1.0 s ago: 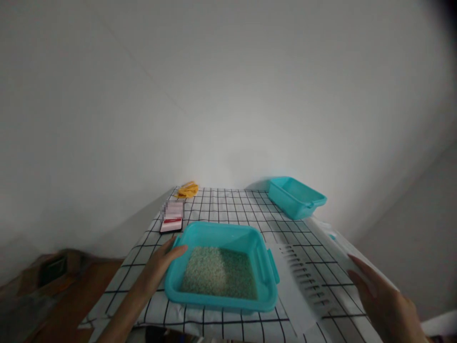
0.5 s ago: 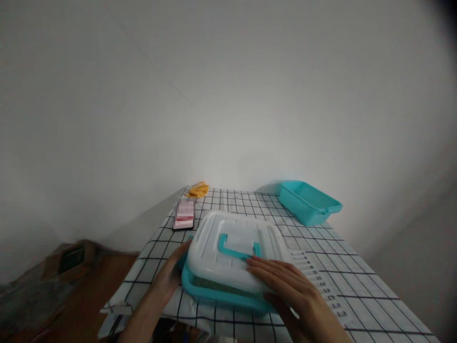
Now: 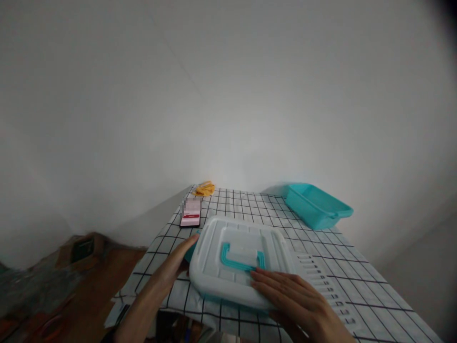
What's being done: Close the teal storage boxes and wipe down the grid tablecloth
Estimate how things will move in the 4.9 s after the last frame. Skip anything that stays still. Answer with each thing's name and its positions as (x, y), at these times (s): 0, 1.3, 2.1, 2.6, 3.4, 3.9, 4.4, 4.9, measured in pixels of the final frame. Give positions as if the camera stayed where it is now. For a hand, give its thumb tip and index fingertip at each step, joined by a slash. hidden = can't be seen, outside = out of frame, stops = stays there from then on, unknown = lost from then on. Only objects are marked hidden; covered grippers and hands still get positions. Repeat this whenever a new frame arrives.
teal storage box with rice: (230, 297) hidden (239, 294) (237, 295) (241, 283) stops
white lid with teal handle: (241, 255) (251, 254) (249, 258) (248, 260) (321, 192) (321, 194) stops
teal latch clip: hidden hidden (192, 244) (192, 246) (196, 239) (196, 239) (196, 239) (200, 236)
right hand: (271, 310)/(249, 282) (282, 315)/(275, 298) (281, 309)/(279, 297) (258, 299)/(247, 285) (315, 194)/(318, 194) (309, 202)/(310, 199) (304, 201)/(303, 194) (315, 261)/(310, 255)

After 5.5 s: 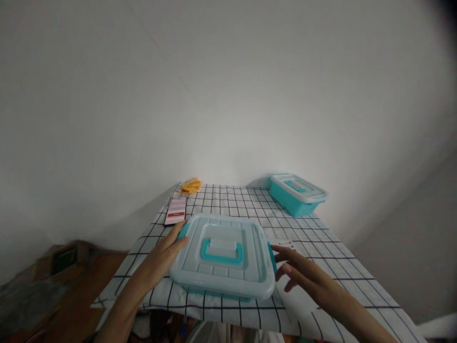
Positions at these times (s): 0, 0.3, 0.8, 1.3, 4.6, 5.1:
teal storage box with rice: (222, 272) (223, 273) (224, 272) (224, 272) (181, 282) (187, 282)
white lid with teal handle: (222, 251) (223, 252) (223, 251) (223, 252) (176, 261) (181, 261)
teal latch clip: (183, 232) (183, 233) (183, 231) (183, 232) (151, 258) (156, 262)
left hand: (188, 234)/(188, 221) (189, 235)/(189, 221) (188, 233)/(188, 220) (182, 229)/(188, 220) (166, 280)/(179, 240) (172, 286)/(182, 241)
right hand: (282, 261)/(269, 249) (267, 253)/(260, 237) (267, 252)/(256, 237) (267, 251)/(256, 236) unknown

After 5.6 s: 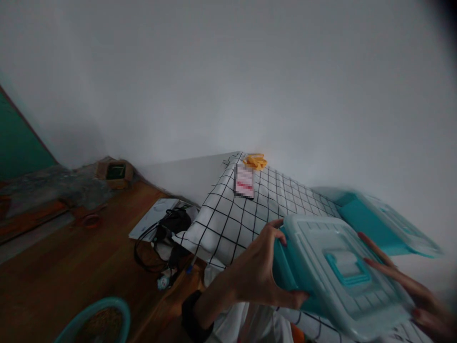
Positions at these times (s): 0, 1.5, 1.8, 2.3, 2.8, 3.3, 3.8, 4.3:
teal storage box with rice: (321, 286) (329, 296) (332, 295) (333, 292) (334, 289) (333, 287) (336, 290) (335, 301)
white lid with teal handle: (345, 269) (352, 274) (353, 275) (357, 277) (356, 275) (355, 275) (356, 277) (356, 286)
teal latch clip: (282, 250) hidden hidden (300, 279) (292, 270) (289, 267) (292, 271) (295, 278)
left hand: (308, 313)/(287, 245) (326, 326)/(302, 247) (331, 330)/(306, 259) outside/(310, 267) (351, 335)/(321, 307) (336, 322)/(323, 313) (333, 320)/(329, 320) outside
right hand: (415, 309)/(367, 265) (411, 299)/(370, 261) (412, 298)/(370, 259) (415, 301)/(373, 256) (411, 298)/(375, 256) (412, 300)/(373, 255) (419, 303)/(373, 255) (414, 301)/(369, 253)

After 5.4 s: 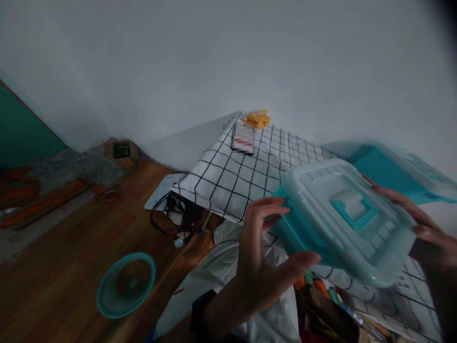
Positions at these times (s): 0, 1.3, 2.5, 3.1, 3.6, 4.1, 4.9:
teal storage box with rice: (325, 233) (321, 243) (326, 255) (331, 256) (323, 248) (312, 232) (320, 230)
white lid with teal handle: (350, 213) (349, 220) (354, 236) (358, 231) (352, 228) (345, 219) hidden
teal latch clip: (282, 208) (285, 210) (290, 223) (294, 226) (283, 231) (348, 301) (282, 218)
left hand: (321, 253)/(290, 212) (300, 220)/(281, 210) (306, 242)/(288, 214) (304, 242)/(295, 217) (301, 238)/(288, 226) (327, 260)/(328, 260) (281, 207)/(274, 206)
right hand: (414, 225)/(375, 193) (367, 244)/(343, 196) (320, 226)/(296, 183) (317, 220)/(291, 174) (317, 217)/(294, 174) (314, 208)/(294, 168) unknown

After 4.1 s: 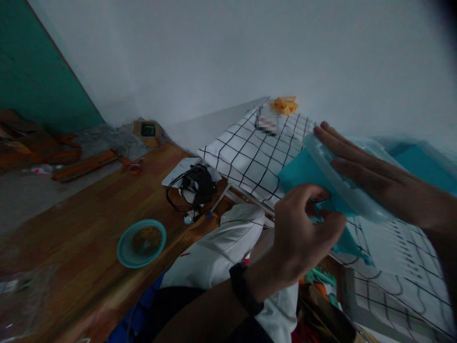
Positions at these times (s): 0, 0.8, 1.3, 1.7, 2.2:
teal storage box with rice: (325, 189) (333, 185) (331, 188) (336, 189) (345, 190)
white lid with teal handle: (361, 174) hidden hidden hidden (374, 168)
teal latch clip: (348, 240) (297, 176) (295, 172) (300, 175) (306, 170)
left hand: (335, 211)/(336, 205) (297, 165)/(291, 166) (303, 163)/(297, 165) (312, 169)/(303, 171) (318, 165)/(310, 168)

